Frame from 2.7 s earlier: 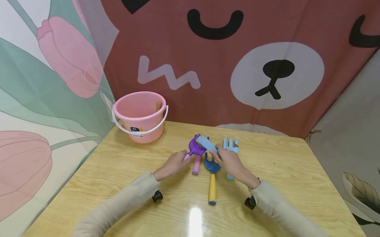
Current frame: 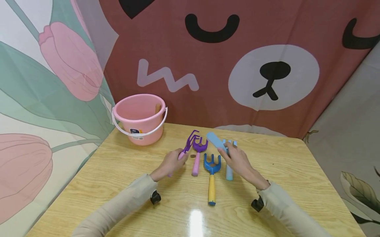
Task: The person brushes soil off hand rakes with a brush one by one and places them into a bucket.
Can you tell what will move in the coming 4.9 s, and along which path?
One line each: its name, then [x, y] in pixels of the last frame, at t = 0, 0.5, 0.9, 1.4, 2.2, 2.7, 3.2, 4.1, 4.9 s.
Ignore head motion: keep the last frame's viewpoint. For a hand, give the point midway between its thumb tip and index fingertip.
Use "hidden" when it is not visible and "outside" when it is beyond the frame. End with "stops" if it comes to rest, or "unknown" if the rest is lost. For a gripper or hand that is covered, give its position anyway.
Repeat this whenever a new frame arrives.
purple hand rake with pink handle: [183, 152] [185, 152] [185, 154] [186, 156] [184, 154] [185, 154] [186, 155] [182, 148] [181, 142]
light blue brush: [219, 145] [217, 145] [213, 149] [212, 153] [216, 148] [211, 149] [209, 151] [217, 149] [217, 150]
left hand: [188, 156] [189, 156] [190, 159] [192, 161] [190, 160] [191, 159] [192, 160] [187, 153] [183, 144]
right hand: [222, 149] [220, 150] [216, 153] [216, 155] [220, 151] [215, 152] [214, 154] [221, 152] [221, 153]

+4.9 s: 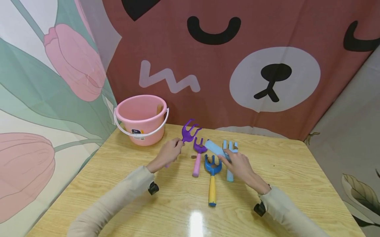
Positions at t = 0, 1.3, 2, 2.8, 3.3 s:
purple hand rake with pink handle: [182, 142] [180, 136] [175, 125] [155, 109] [143, 106]
left hand: [184, 144] [185, 136] [178, 125] [157, 111] [145, 106]

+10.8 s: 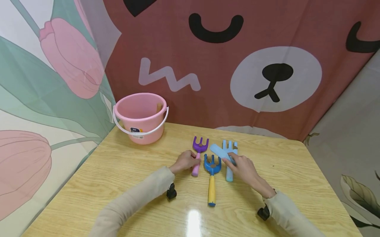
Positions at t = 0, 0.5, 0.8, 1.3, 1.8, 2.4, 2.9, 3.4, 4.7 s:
light blue brush: [223, 153] [222, 153] [222, 154] [221, 154] [219, 154] [217, 152] [215, 150] [214, 149] [220, 148]
right hand: [226, 158] [226, 158] [226, 158] [226, 158] [224, 157] [221, 156] [219, 153] [218, 153] [223, 151]

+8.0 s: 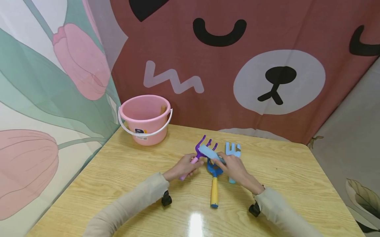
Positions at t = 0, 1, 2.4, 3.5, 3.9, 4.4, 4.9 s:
purple hand rake with pink handle: [197, 158] [193, 156] [191, 153] [183, 136] [180, 130] [174, 121] [163, 113]
light blue brush: [212, 155] [223, 147] [221, 149] [221, 154] stops
left hand: [203, 163] [199, 161] [197, 158] [187, 143] [184, 135] [180, 125] [170, 114]
right hand: [217, 158] [226, 151] [224, 153] [224, 158] stops

